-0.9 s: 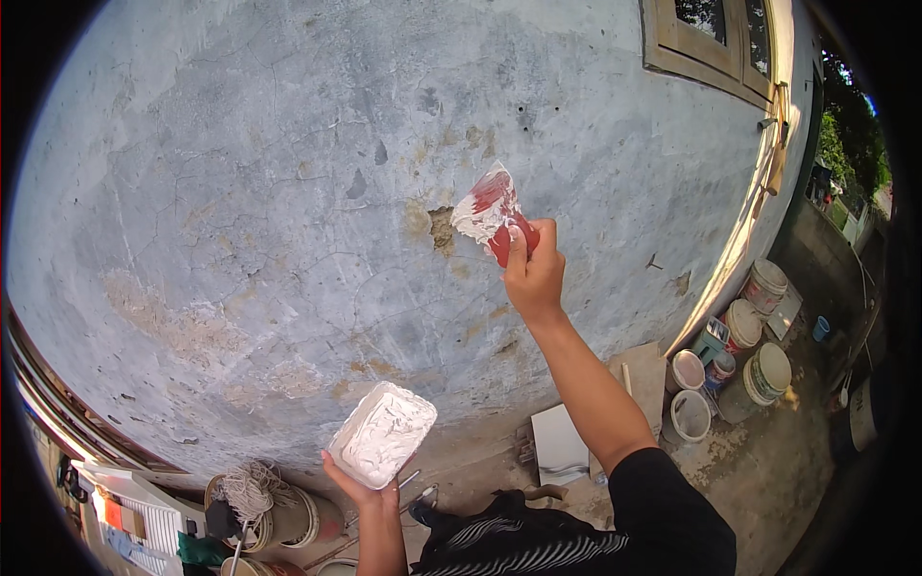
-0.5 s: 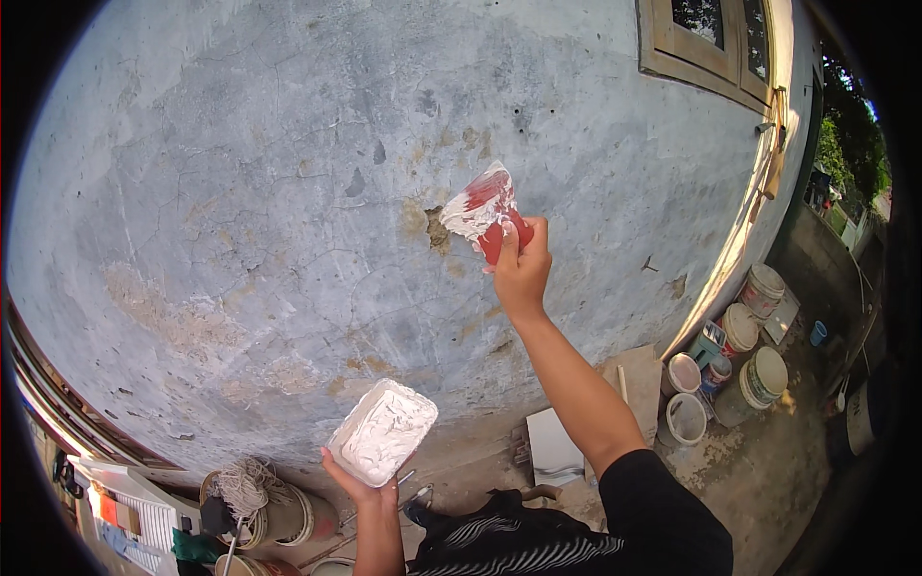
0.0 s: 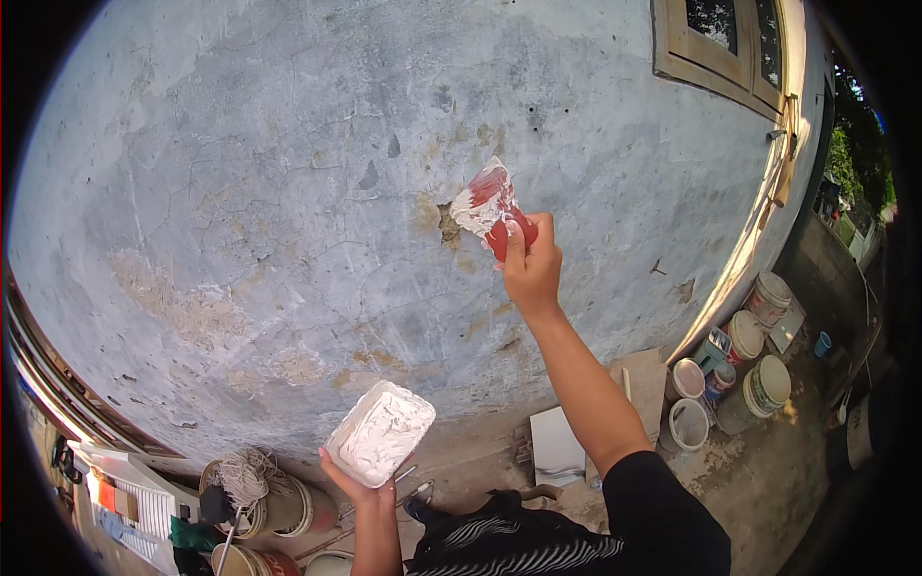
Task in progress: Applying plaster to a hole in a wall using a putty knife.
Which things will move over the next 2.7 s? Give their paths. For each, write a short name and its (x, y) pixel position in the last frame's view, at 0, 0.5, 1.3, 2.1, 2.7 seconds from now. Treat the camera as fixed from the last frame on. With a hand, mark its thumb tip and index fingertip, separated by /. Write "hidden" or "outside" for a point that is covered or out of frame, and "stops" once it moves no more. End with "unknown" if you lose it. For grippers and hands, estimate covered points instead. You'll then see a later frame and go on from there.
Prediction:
red putty knife: (493, 209) (538, 342) (438, 443) (437, 416) (451, 403)
white rectangular plaster tub: (380, 433) (411, 431) (429, 430) (418, 428) (413, 434)
left hand: (317, 452)/(352, 420) (340, 441)/(378, 415) (367, 432)/(408, 415) (358, 431)/(395, 412) (359, 431)/(397, 411)
right hand: (510, 224)/(515, 225) (558, 348)/(566, 336) (462, 448)/(453, 438) (464, 424)/(460, 413) (465, 403)/(468, 388)

